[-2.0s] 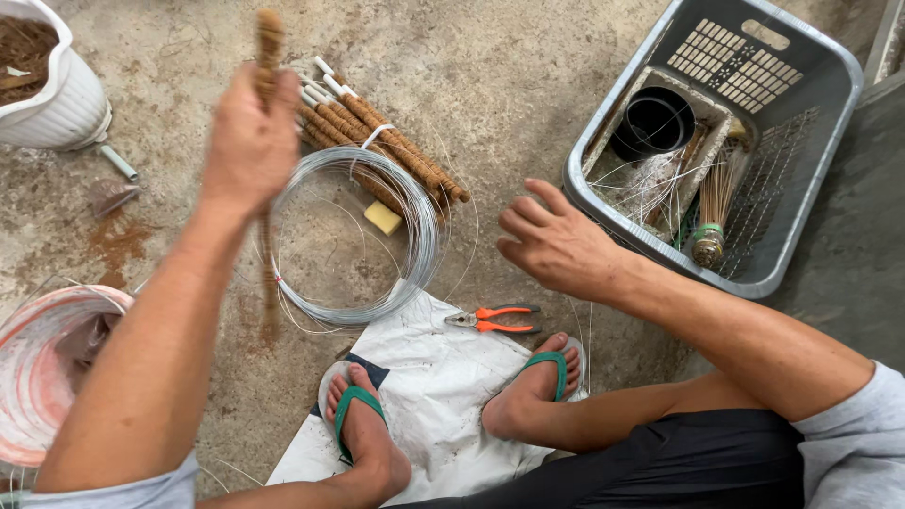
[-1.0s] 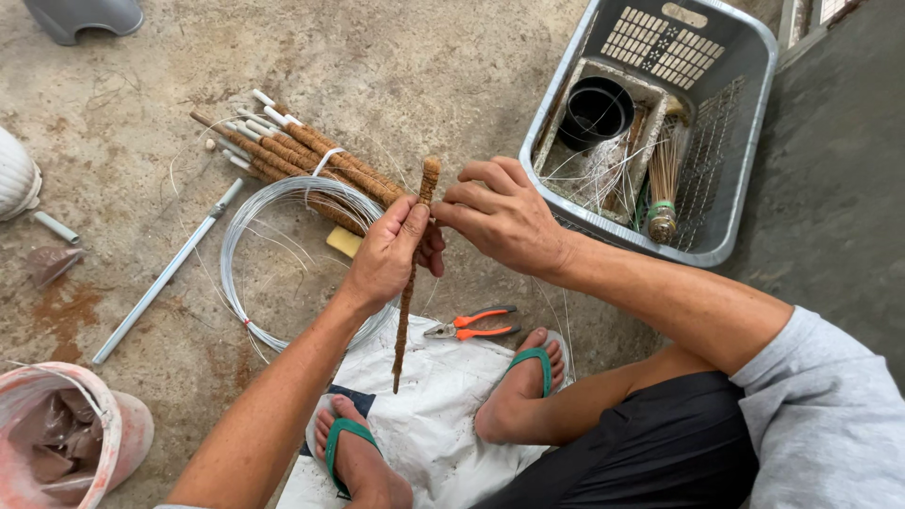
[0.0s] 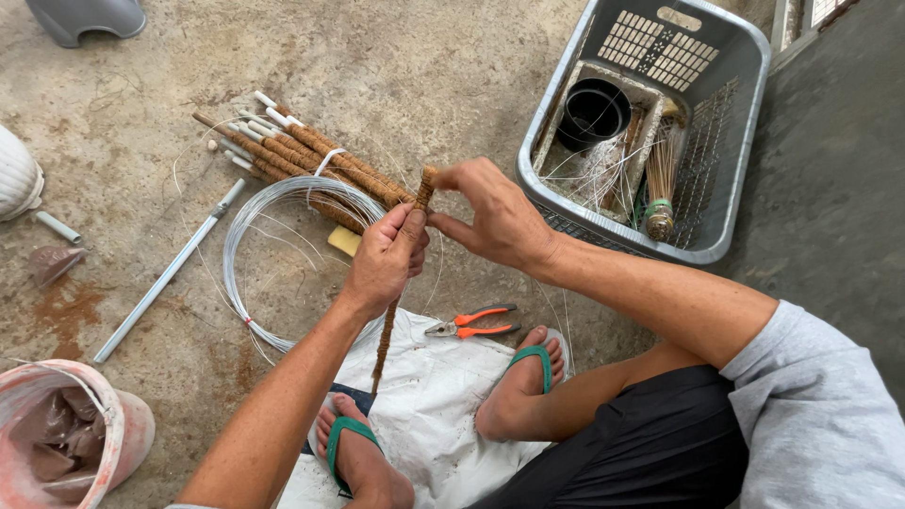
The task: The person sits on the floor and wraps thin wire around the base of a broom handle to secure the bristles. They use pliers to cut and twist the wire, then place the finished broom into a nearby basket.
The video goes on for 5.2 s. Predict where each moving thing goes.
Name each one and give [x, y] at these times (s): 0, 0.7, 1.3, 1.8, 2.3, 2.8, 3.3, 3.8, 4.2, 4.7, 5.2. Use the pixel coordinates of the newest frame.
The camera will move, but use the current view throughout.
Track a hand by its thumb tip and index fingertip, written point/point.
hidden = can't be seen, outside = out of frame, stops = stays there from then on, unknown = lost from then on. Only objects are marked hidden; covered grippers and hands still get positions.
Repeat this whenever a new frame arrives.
brown fiber-wrapped stick: [400, 276] [400, 287] [324, 230] [230, 199] [158, 206] [134, 210] [117, 216] [118, 214] [138, 206] [131, 192] [113, 209]
left hand: [423, 211]/[434, 227] [426, 217]/[438, 237] [303, 138]/[325, 161] [186, 94]/[220, 115] [71, 99]/[124, 112] [15, 112]/[73, 127] outside/[26, 120] outside/[34, 115] [13, 115]/[73, 121] [294, 264]/[278, 245] [294, 264]/[294, 263]
right hand: [433, 223]/[437, 179] [438, 224]/[445, 162] [369, 226]/[366, 163] [233, 221]/[201, 229] [231, 256]/[215, 251] [229, 288]/[228, 272] [236, 287]/[222, 269] [246, 286]/[234, 271] [259, 281]/[252, 270] [291, 283]/[285, 274] [269, 281]/[260, 246]

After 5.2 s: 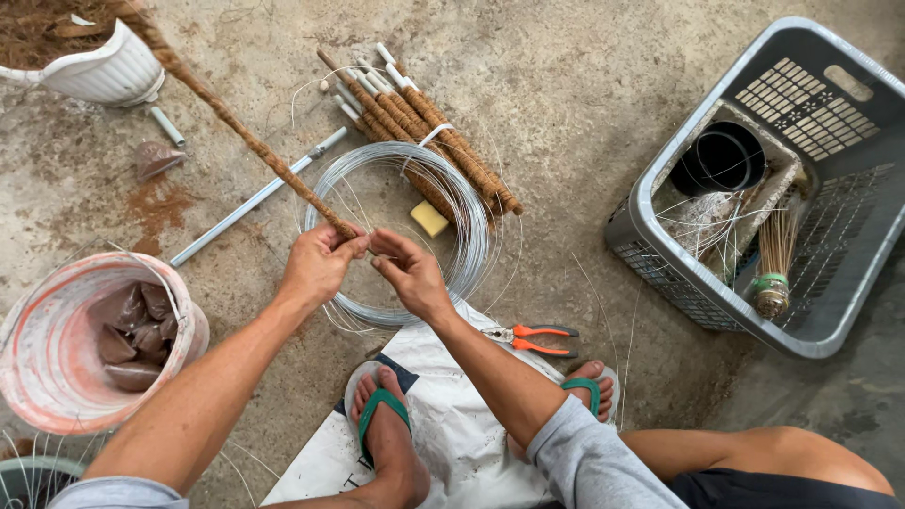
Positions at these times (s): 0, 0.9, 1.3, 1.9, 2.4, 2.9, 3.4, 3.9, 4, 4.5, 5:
brown fiber-wrapped stick: [233, 124] [257, 117] [252, 120] [249, 132] [264, 145] [273, 148] [219, 150] [177, 182] [177, 181] [173, 188] [174, 176]
orange-handled pliers: [526, 338] [519, 340] [519, 336] [402, 287] [394, 303] [374, 291] [354, 290] [356, 293] [356, 292] [358, 295] [364, 295]
left hand: [378, 227]/[377, 226] [354, 197]/[351, 193] [348, 200]/[346, 198] [339, 211]/[339, 208] [336, 217]/[336, 214] [344, 223]/[345, 220] [325, 229]/[326, 226] [325, 251]/[323, 250] [326, 252]/[325, 250] [322, 250]/[322, 249] [315, 249]/[317, 246]
right hand: [356, 240]/[356, 201] [524, 357]/[497, 317] [518, 350]/[508, 345] [393, 285]/[387, 291] [396, 315]/[377, 311] [368, 298]/[345, 295] [345, 299]/[332, 291] [347, 300]/[340, 298] [347, 299]/[341, 300] [349, 306]/[341, 298] [370, 315]/[349, 300]

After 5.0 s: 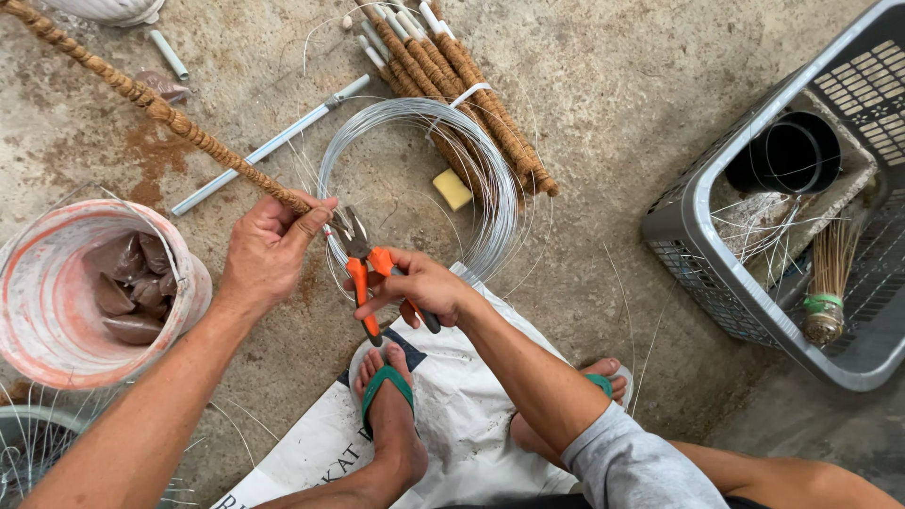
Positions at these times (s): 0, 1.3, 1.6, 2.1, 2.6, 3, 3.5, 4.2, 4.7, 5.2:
brown fiber-wrapped stick: [170, 117] [177, 142] [173, 156] [176, 161] [136, 127] [169, 71] [194, 86] [220, 98] [230, 105] [210, 110]
left hand: [324, 214]/[326, 211] [330, 232]/[331, 223] [324, 229]/[325, 224] [323, 226]/[326, 222] [337, 225]/[337, 223] [350, 217]/[352, 218] [351, 223]/[352, 222] stops
right hand: [377, 292]/[356, 272] [365, 271]/[359, 275] [359, 272]/[350, 271] [361, 275]/[345, 269] [368, 269]/[352, 266] [379, 263]/[357, 257] [379, 270]/[356, 274] [362, 299]/[365, 296] [359, 279]/[351, 294] [360, 280]/[349, 291]

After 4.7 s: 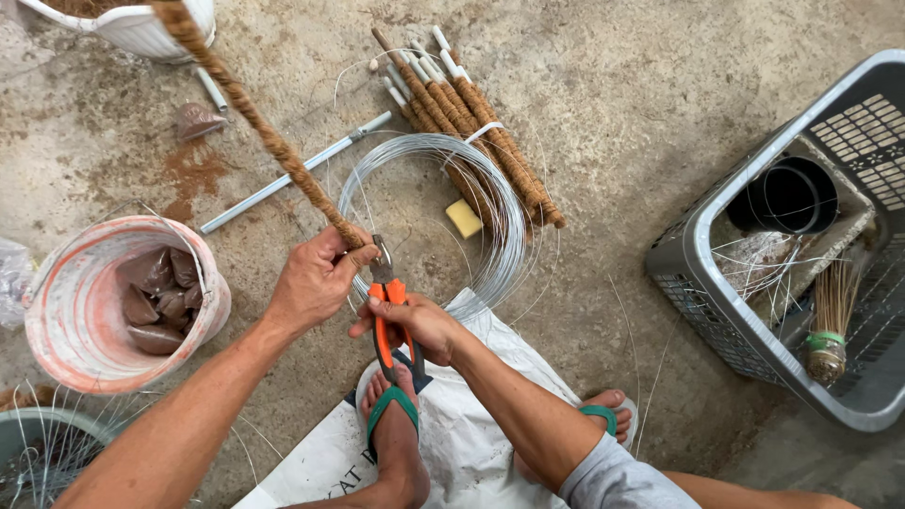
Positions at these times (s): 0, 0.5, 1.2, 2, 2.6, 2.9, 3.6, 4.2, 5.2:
brown fiber-wrapped stick: [266, 134] [248, 138] [204, 163] [198, 152] [192, 158] [201, 170] [206, 178] stops
orange-handled pliers: [390, 304] [390, 302] [401, 298] [403, 319] [408, 302] [394, 311] [385, 293] [383, 295] [383, 303]
left hand: [370, 252]/[369, 249] [368, 250]/[367, 250] [365, 255]/[365, 248] [339, 238]/[338, 235] [326, 228]/[326, 225] [328, 233]/[327, 230] [345, 247]/[343, 242] [351, 248]/[347, 242] [355, 252]/[354, 246]
right hand: [372, 299]/[362, 314] [372, 300]/[361, 311] [383, 306]/[373, 319] [397, 336]/[379, 339] [396, 317]/[384, 326] [382, 324]/[372, 334] [368, 301]/[355, 315] stops

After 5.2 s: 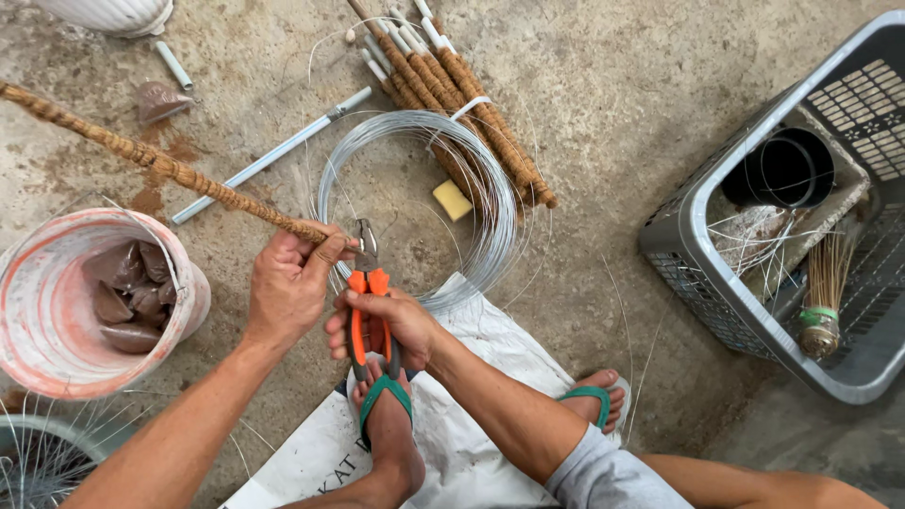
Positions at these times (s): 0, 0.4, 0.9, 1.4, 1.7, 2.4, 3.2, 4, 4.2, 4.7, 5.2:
brown fiber-wrapped stick: [170, 167] [171, 177] [176, 182] [175, 181] [181, 163] [195, 140] [160, 149] [154, 162] [149, 159] [416, 146] [174, 179]
orange-handled pliers: [369, 293] [367, 296] [370, 297] [374, 300] [373, 304] [407, 311] [507, 315] [548, 326] stops
left hand: [339, 240]/[337, 234] [336, 245]/[335, 240] [336, 245]/[334, 240] [345, 251]/[341, 245] [343, 251]/[341, 243] [351, 248]/[353, 244] [322, 235]/[323, 230] [320, 241]/[322, 237] [320, 240]/[321, 236] [365, 255]/[361, 252] [322, 230]/[325, 227]
right hand: [353, 293]/[339, 305] [351, 290]/[334, 305] [351, 292]/[338, 312] [357, 319]/[353, 314] [353, 321]/[349, 319] [402, 324]/[389, 328] [514, 334]/[497, 319] [400, 288]/[391, 270] [373, 278]/[368, 270] [361, 272]/[363, 278] [377, 261]/[375, 261]

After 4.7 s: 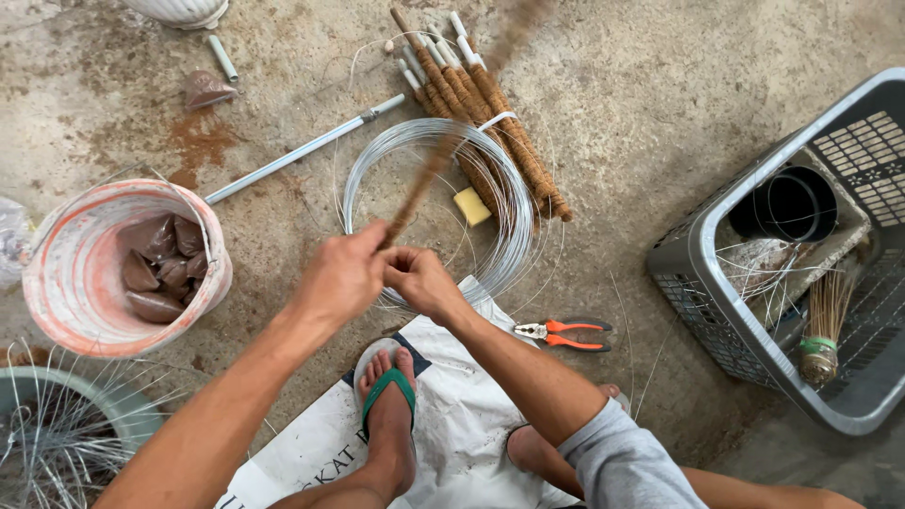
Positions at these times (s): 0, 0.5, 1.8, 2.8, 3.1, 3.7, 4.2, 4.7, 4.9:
brown fiber-wrapped stick: [445, 148] [218, 156] [267, 165] [272, 283] stops
orange-handled pliers: [559, 334] [559, 334] [559, 334] [559, 334] [559, 334] [569, 336] [588, 347] [634, 263] [567, 285]
left hand: [385, 249]/[381, 246] [347, 220]/[349, 218] [353, 236]/[359, 226] [407, 259]/[408, 246] [404, 258]/[409, 258] [419, 263]/[427, 258] stops
right hand: [376, 267]/[378, 274] [394, 256]/[392, 257] [411, 256]/[411, 258] [426, 254]/[425, 248] [473, 300]/[485, 294] [580, 361]/[561, 331] [605, 367]/[609, 358] [648, 284]/[636, 267] [574, 312]/[564, 307]

